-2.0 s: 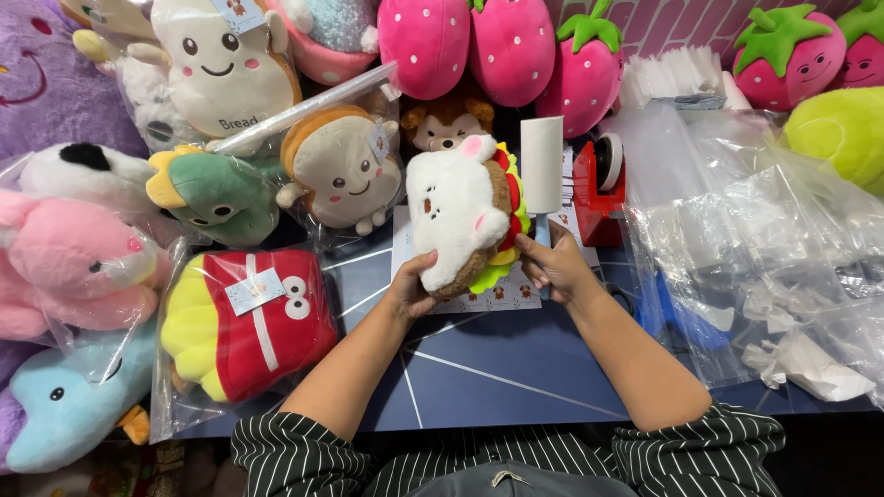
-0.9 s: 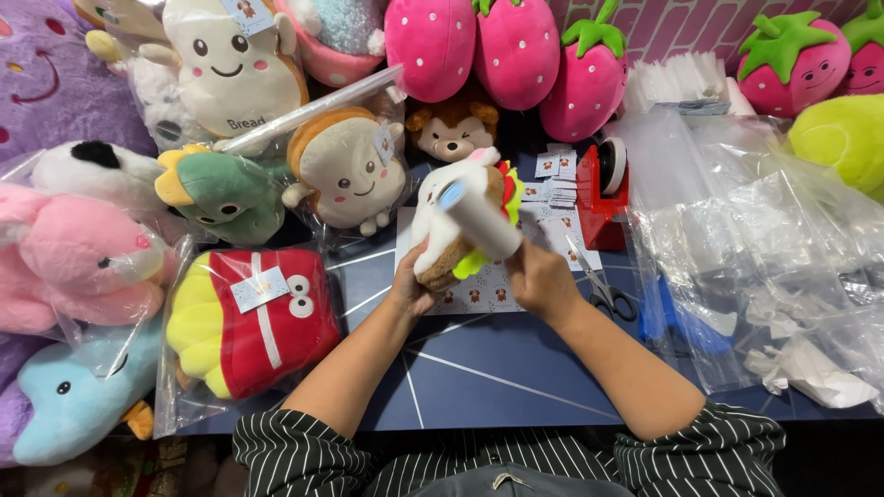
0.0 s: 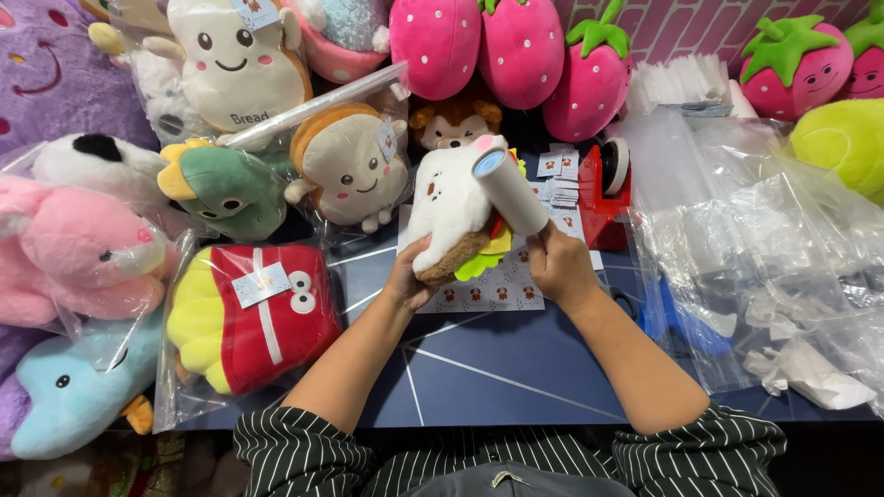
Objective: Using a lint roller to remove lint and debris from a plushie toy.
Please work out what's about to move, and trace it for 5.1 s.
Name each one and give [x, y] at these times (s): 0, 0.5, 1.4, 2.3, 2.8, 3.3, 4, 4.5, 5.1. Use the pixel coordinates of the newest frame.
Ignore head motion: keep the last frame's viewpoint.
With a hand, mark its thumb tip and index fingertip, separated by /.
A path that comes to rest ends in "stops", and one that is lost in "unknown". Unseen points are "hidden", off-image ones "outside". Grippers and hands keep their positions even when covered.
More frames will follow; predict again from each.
white bear taco plushie: [461, 213] [461, 205] [482, 223] [481, 244] [451, 229] [428, 225] [440, 227] [457, 239] [454, 236]
white lint roller with blue handle: [514, 197] [483, 234] [555, 168] [549, 170] [523, 185] [486, 215] [511, 209] [518, 194] [488, 235]
left hand: [430, 237]/[453, 235] [422, 227]/[447, 232] [437, 245]/[464, 245] [457, 280]/[436, 222] [452, 264]/[416, 207] [443, 252]/[436, 242] [454, 251]/[417, 224] [452, 259]/[418, 211] [451, 253]/[420, 211]
right hand: [531, 235]/[536, 241] [512, 253]/[513, 255] [559, 211]/[552, 216] [522, 236]/[529, 210] [540, 226]/[531, 246] [522, 252]/[510, 258] [529, 240]/[528, 252] [539, 232]/[539, 243] [517, 250]/[525, 259]

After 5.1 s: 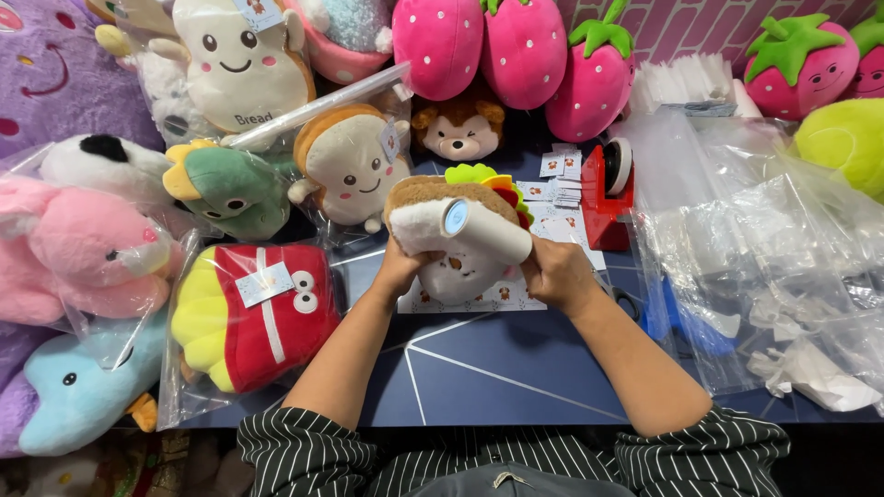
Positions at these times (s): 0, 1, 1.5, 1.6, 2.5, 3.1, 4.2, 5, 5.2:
white bear taco plushie: [456, 235] [466, 246] [456, 236] [447, 229] [454, 240] [455, 253] [449, 230] [491, 207] [497, 210]
white lint roller with blue handle: [490, 233] [550, 181] [541, 181] [542, 186] [512, 194] [536, 178] [479, 225] [595, 155] [597, 149]
left hand: [453, 251]/[423, 210] [446, 270]/[439, 229] [441, 256]/[431, 222] [432, 244]/[421, 215] [428, 242]/[418, 207] [425, 251]/[424, 213] [443, 232]/[412, 196] [420, 236]/[433, 216] [425, 236]/[446, 224]
right hand: [519, 248]/[527, 257] [570, 221]/[563, 225] [561, 221]/[561, 225] [561, 225]/[559, 236] [535, 237]/[533, 247] [553, 217]/[550, 248] [518, 254]/[515, 248] [553, 209]/[565, 197] [558, 209]/[572, 193]

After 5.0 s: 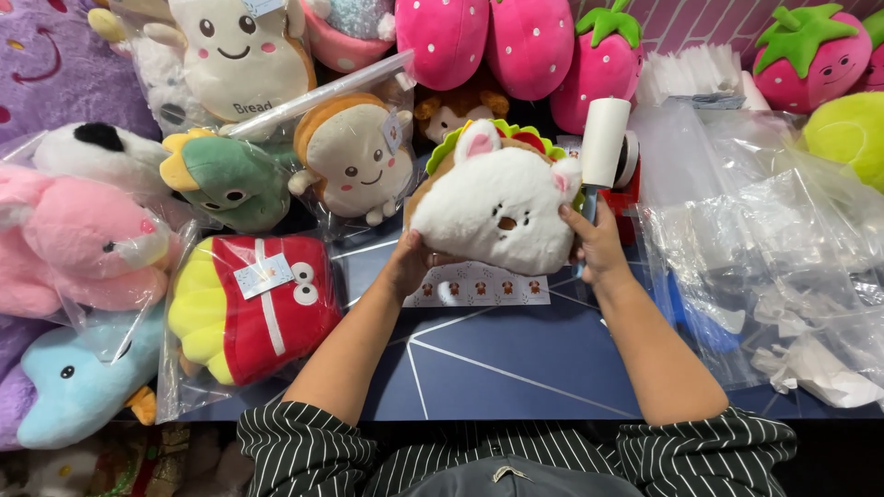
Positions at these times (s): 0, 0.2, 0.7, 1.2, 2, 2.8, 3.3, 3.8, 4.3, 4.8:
white bear taco plushie: [495, 202] [501, 205] [489, 198] [470, 192] [462, 192] [449, 186] [463, 192] [482, 203] [449, 189] [461, 196]
white lint roller with blue handle: [602, 149] [605, 144] [616, 143] [483, 222] [554, 168] [476, 231] [578, 158] [586, 158] [500, 196] [533, 173]
left hand: [423, 231]/[435, 210] [428, 231]/[449, 219] [434, 226]/[458, 219] [440, 258]/[452, 225] [432, 251]/[448, 224] [428, 249]/[443, 225] [423, 243]/[436, 226] [441, 251]/[435, 213] [447, 229]/[425, 204] [457, 250]/[431, 197]
right hand: [559, 205]/[570, 193] [564, 204]/[578, 189] [610, 192]/[592, 194] [517, 257]/[517, 252] [564, 215]/[562, 218] [508, 257]/[511, 253] [574, 199]/[563, 212] [551, 210]/[558, 201] [523, 242]/[515, 241] [554, 217]/[550, 219]

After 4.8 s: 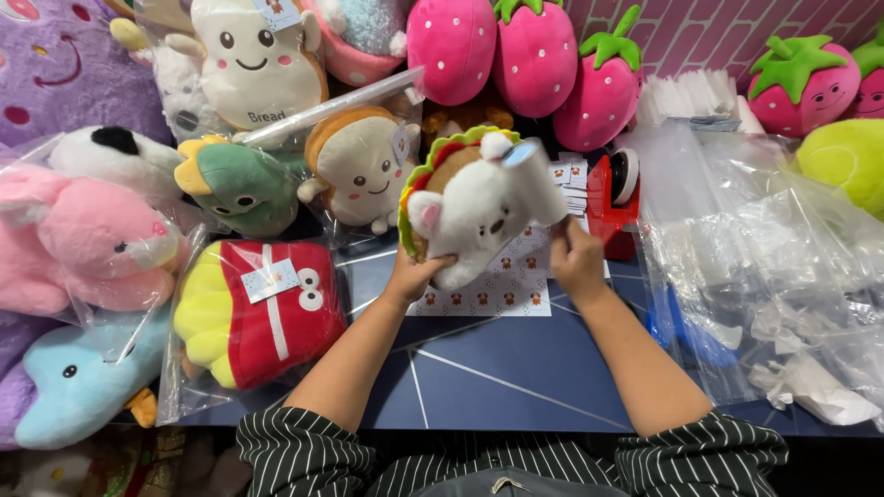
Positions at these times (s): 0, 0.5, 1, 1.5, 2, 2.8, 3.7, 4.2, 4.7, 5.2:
white bear taco plushie: [466, 207] [472, 211] [479, 216] [483, 234] [484, 228] [490, 236] [502, 253] [494, 241] [463, 203] [459, 205]
white lint roller with blue handle: [536, 186] [528, 196] [551, 178] [541, 194] [596, 162] [615, 161] [596, 163] [637, 145] [507, 208] [526, 191]
left hand: [460, 260]/[435, 208] [462, 264]/[429, 199] [464, 270]/[440, 204] [446, 273]/[439, 216] [447, 267]/[438, 215] [454, 263]/[447, 217] [460, 271]/[457, 228] [456, 263]/[453, 226] [451, 240]/[419, 200] [457, 250]/[431, 209]
right hand: [555, 230]/[551, 231] [551, 233]/[550, 237] [569, 220]/[569, 226] [574, 225]/[579, 235] [596, 204]/[582, 217] [571, 210]/[580, 215] [558, 221]/[565, 222] [613, 194]/[607, 206] [531, 250]/[534, 245] [531, 237]/[530, 242]

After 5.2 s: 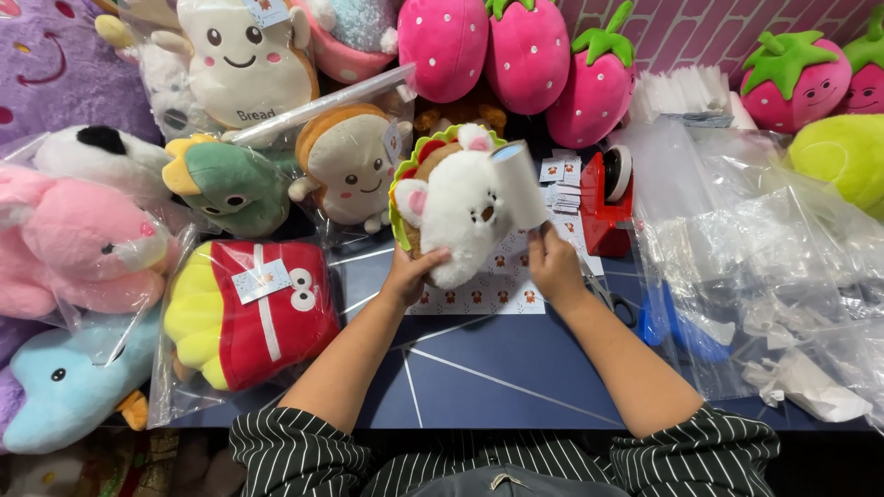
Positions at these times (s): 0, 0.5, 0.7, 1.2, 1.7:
white bear taco plushie: [453, 204] [444, 190] [438, 184] [457, 199] [456, 202]
white lint roller with blue handle: [521, 191] [510, 203] [448, 273] [564, 182] [529, 191]
left hand: [452, 250]/[425, 208] [406, 219]/[424, 207] [396, 213]/[430, 199] [404, 214]/[430, 208] [405, 226]/[430, 208]
right hand: [525, 237]/[525, 241] [526, 243]/[524, 245] [486, 281]/[499, 286] [559, 223]/[558, 216] [541, 234]/[544, 220]

